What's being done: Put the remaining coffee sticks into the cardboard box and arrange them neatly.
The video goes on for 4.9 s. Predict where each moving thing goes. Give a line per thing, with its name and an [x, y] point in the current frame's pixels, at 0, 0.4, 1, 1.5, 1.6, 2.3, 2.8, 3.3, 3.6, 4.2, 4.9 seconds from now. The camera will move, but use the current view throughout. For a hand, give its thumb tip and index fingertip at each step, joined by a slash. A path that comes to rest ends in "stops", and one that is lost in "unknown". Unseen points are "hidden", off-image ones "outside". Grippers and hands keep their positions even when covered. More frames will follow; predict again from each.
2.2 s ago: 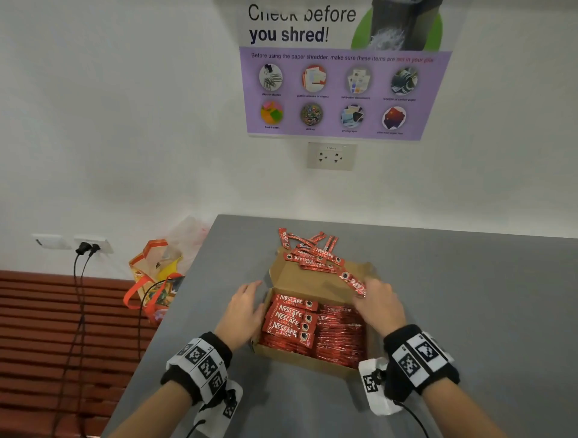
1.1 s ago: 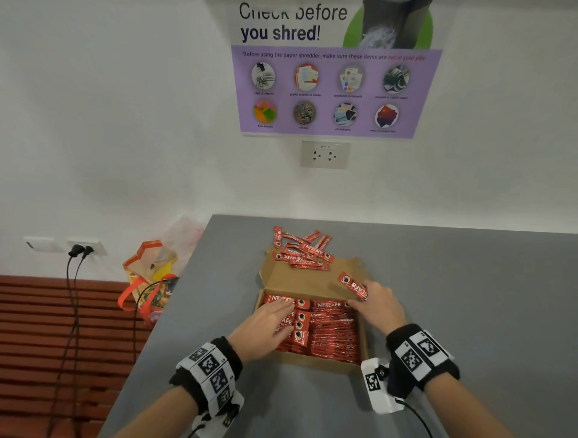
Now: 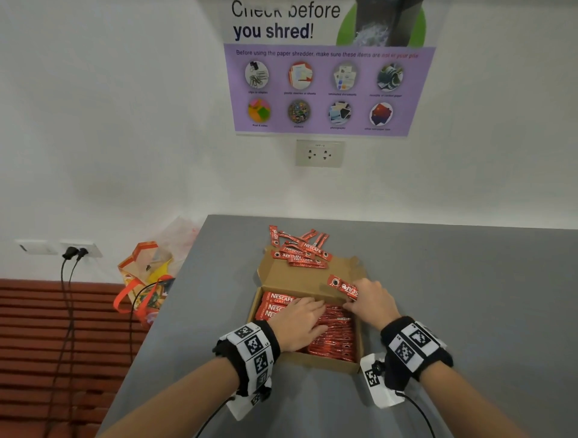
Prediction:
small handful of red coffee sticks: [345, 288] [351, 285] [352, 284] [305, 281] [300, 280] [300, 297] [308, 310] [303, 325] [314, 285] [334, 265] [336, 279]
red Nescafe stick: hidden hidden hidden hidden hidden [295, 278] [288, 321] [282, 346] stops
red Nescafe stick: hidden hidden hidden hidden hidden hidden hidden hidden hidden [299, 285] [312, 297]
left hand: [327, 324]/[325, 303] [308, 298]/[311, 274] [264, 299]/[255, 265] [304, 272]/[307, 271] [289, 270]/[292, 270] [292, 284]/[289, 278] [291, 325]/[292, 321] [280, 318]/[281, 318] [295, 312]/[296, 298] [302, 295]/[306, 297] [308, 290]/[309, 282]
right hand: [340, 302]/[348, 292] [344, 300]/[350, 296] [351, 298]/[354, 294] [296, 286]/[300, 276] [302, 287]/[302, 277] [284, 303]/[297, 311] [293, 329]/[295, 326] [291, 338]/[296, 334] [304, 279]/[297, 283] [318, 254]/[320, 268] [317, 279]/[325, 293]

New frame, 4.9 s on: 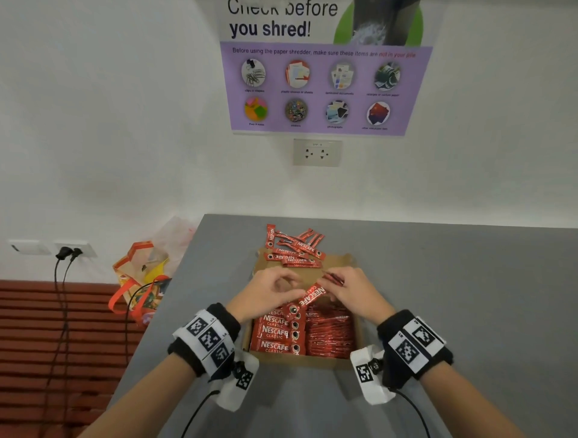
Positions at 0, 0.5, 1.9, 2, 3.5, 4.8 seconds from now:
small handful of red coffee sticks: [334, 279] [346, 282] [344, 301] [343, 307] [327, 278] [337, 275]
red Nescafe stick: [310, 297] [310, 285] [326, 304] stops
left hand: [305, 290]/[307, 282] [300, 274]/[298, 275] [319, 302]/[323, 295] [320, 303]/[322, 299] [299, 274]/[300, 274] [319, 279]/[322, 283]
right hand: [315, 280]/[323, 293] [320, 288]/[322, 287] [332, 314]/[335, 312] [329, 318]/[333, 317] [322, 281]/[319, 287] [319, 275]/[316, 279]

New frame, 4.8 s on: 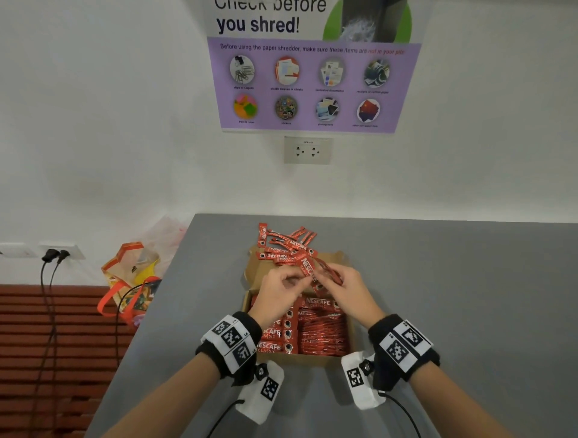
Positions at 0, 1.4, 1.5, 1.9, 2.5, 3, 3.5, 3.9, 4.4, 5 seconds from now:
small handful of red coffee sticks: [329, 273] [319, 286] [316, 284] [316, 276] hidden hidden hidden hidden hidden hidden
red Nescafe stick: [308, 269] [321, 310] stops
red Nescafe stick: hidden hidden hidden hidden [316, 292] [322, 320] [322, 323] stops
red Nescafe stick: hidden hidden hidden hidden hidden hidden [326, 302] [318, 290] [310, 283] [312, 290]
left hand: [311, 278]/[314, 281] [307, 275]/[309, 271] [300, 274]/[304, 269] [323, 290]/[323, 272] [304, 282]/[311, 280] [314, 313]/[317, 310] [339, 305]/[340, 299] [317, 292]/[320, 279] [316, 286]/[318, 278] [315, 291]/[317, 282]
right hand: [311, 273]/[308, 277] [319, 289]/[320, 288] [316, 291]/[318, 285] [312, 272]/[315, 276] [327, 291]/[331, 294] [331, 316]/[333, 315] [337, 260]/[317, 271] [334, 281]/[334, 292] [331, 267]/[325, 259] [328, 293]/[324, 282]

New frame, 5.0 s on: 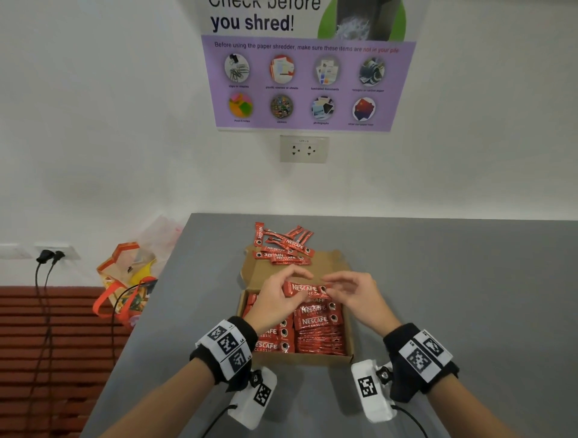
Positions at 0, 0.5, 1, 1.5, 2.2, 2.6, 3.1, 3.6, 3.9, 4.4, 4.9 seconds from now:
red Nescafe stick: [308, 289] [319, 322] [319, 319] [316, 319] [317, 324] [316, 326] [318, 318] stops
large bunch of red coffee sticks: [284, 246] [284, 246] [284, 246] [284, 246] [284, 246] [284, 246] [284, 246] [277, 243] stops
left hand: [311, 289]/[313, 281] [320, 327]/[320, 317] [320, 322]/[324, 316] [303, 314]/[308, 311] [296, 306]/[305, 305] [290, 291]/[296, 289] [255, 246]/[254, 237] [265, 240]/[258, 229] [263, 236]/[261, 228] [272, 245]/[277, 237] [279, 249]/[277, 234]
right hand: [324, 291]/[320, 281] [338, 316]/[332, 313] [335, 318]/[330, 314] [316, 327]/[316, 316] [313, 328]/[316, 321] [313, 322]/[317, 319] [290, 258]/[295, 237] [289, 259]/[285, 226] [282, 252]/[278, 228] [281, 243]/[281, 235] [284, 239]/[279, 230]

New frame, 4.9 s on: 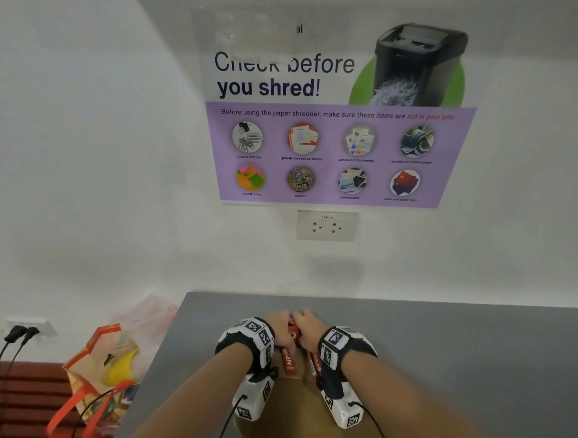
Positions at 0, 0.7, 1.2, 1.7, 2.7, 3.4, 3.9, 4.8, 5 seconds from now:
large bunch of red coffee sticks: [293, 336] [297, 306] outside [301, 421] [309, 417] [295, 415] [296, 432] outside [289, 434]
left hand: [294, 354]/[291, 327] [297, 322]/[294, 314] outside outside outside outside outside outside outside
right hand: [299, 335]/[294, 319] [300, 313]/[298, 300] outside [397, 403]/[383, 399] [360, 433]/[355, 418] outside outside outside outside

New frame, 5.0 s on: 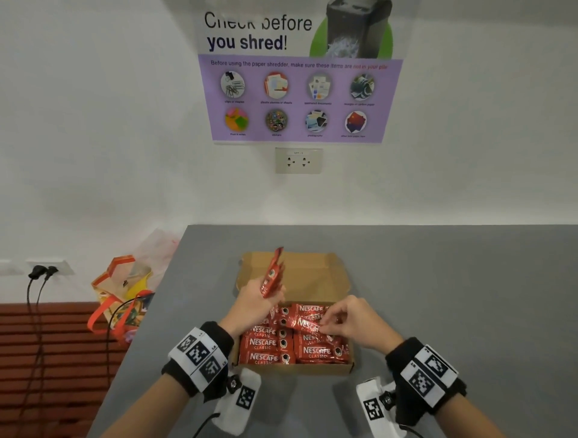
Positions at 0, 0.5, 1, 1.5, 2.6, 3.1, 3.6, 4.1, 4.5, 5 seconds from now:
large bunch of red coffee sticks: [272, 275] [274, 276] [283, 276] [300, 280] [267, 266] [266, 269] [248, 259] [244, 284] stops
red Nescafe stick: [312, 327] [323, 356] [321, 356] [321, 356] [321, 356] [321, 356] [321, 356] [321, 356] hidden hidden
red Nescafe stick: hidden hidden hidden hidden [296, 284] [293, 288] [289, 285] [278, 307] [269, 309] [267, 312]
left hand: [286, 291]/[287, 293] [287, 291]/[290, 289] [298, 294]/[297, 296] [307, 298]/[306, 291] [287, 273]/[284, 270] [286, 277]/[281, 279] [266, 268]/[264, 272] [253, 297]/[249, 298] [250, 298]/[247, 296] [249, 296]/[246, 293]
right hand: [317, 332]/[320, 330] [326, 353]/[324, 351] [313, 302]/[311, 288] [300, 270]/[296, 269] [299, 280]/[297, 279] [295, 284]/[294, 283] [305, 284]/[302, 282] [290, 301]/[290, 299] [279, 302]/[282, 302] [273, 312]/[278, 305]

